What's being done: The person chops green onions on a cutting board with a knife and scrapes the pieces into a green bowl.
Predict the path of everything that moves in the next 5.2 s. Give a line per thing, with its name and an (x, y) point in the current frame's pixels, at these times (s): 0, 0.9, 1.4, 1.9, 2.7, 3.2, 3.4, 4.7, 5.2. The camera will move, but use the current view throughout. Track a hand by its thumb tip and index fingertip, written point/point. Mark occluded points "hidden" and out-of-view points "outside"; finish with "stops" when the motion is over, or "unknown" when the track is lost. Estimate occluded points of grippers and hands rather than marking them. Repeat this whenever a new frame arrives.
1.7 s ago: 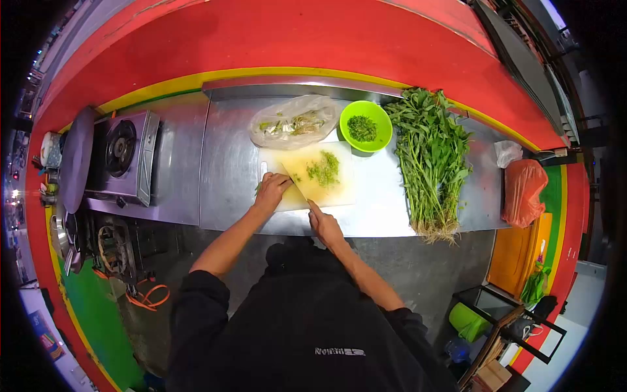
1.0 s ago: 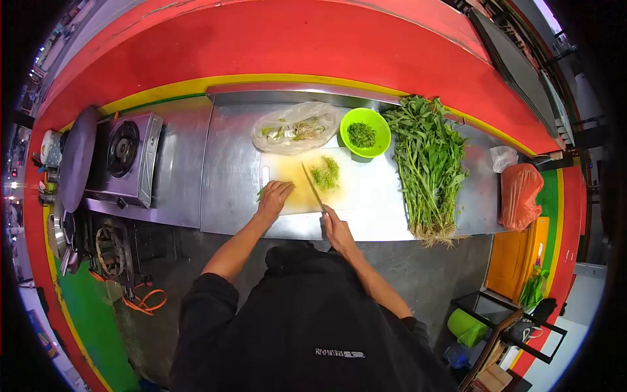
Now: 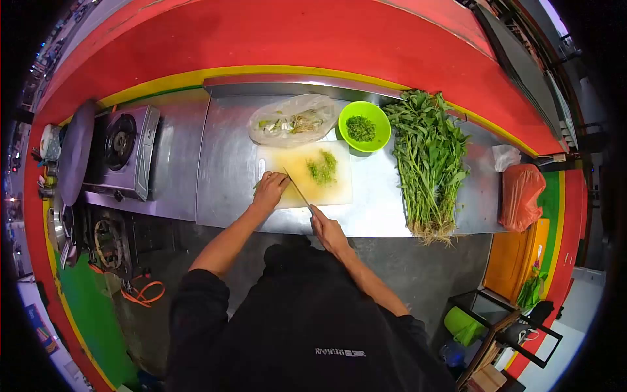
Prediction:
kitchen knife: (301, 194) (298, 189) (295, 186) (296, 188) (295, 187) (291, 184) stops
right hand: (314, 215)/(312, 204) (310, 209)/(309, 197) (306, 205)/(305, 193) (308, 208)/(308, 198) (307, 206)/(306, 196) (303, 203)/(303, 192) (303, 202)/(303, 192) (304, 206)/(304, 197) (300, 202)/(301, 192)

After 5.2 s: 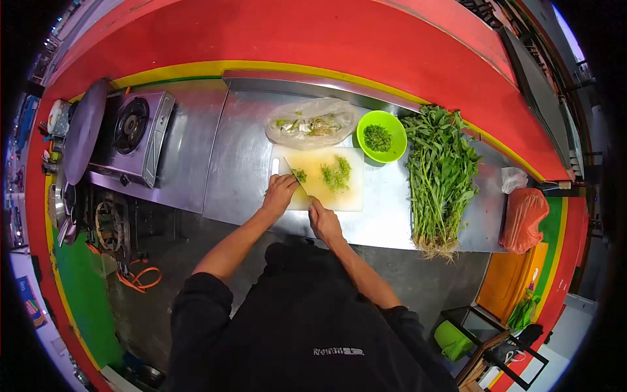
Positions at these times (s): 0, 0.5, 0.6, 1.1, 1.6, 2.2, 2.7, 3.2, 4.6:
kitchen knife: (302, 187) (324, 185) (323, 188) (312, 195) (312, 197) (308, 194) stops
right hand: (311, 205)/(313, 195) (331, 206)/(332, 197) (329, 210)/(330, 201) (321, 217)/(322, 208) (320, 219)/(321, 210) (316, 216)/(317, 205) (316, 215)/(317, 206) (313, 209)/(315, 199) (314, 213)/(316, 205)

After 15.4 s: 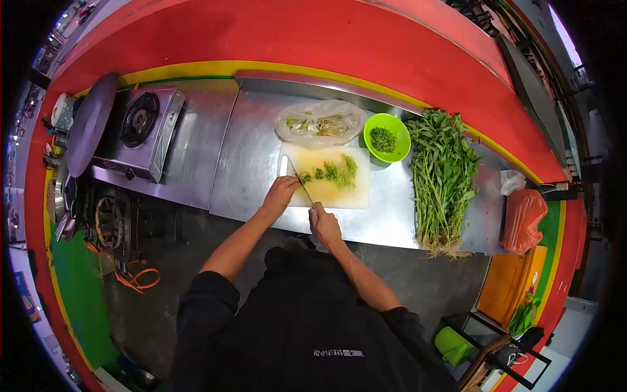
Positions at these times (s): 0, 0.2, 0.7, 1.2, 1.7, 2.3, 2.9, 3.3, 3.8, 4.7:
kitchen knife: (306, 190) (307, 193) (307, 194) (307, 191) (305, 192) (313, 190) (312, 194) (312, 194) (312, 195) (316, 198)
right hand: (311, 207)/(316, 206) (313, 212)/(318, 210) (313, 214)/(316, 211) (312, 212)/(316, 211) (310, 210)/(314, 209) (318, 209)/(322, 211) (317, 214)/(321, 214) (319, 214)/(323, 212) (319, 215)/(322, 215) (324, 217)/(327, 217)

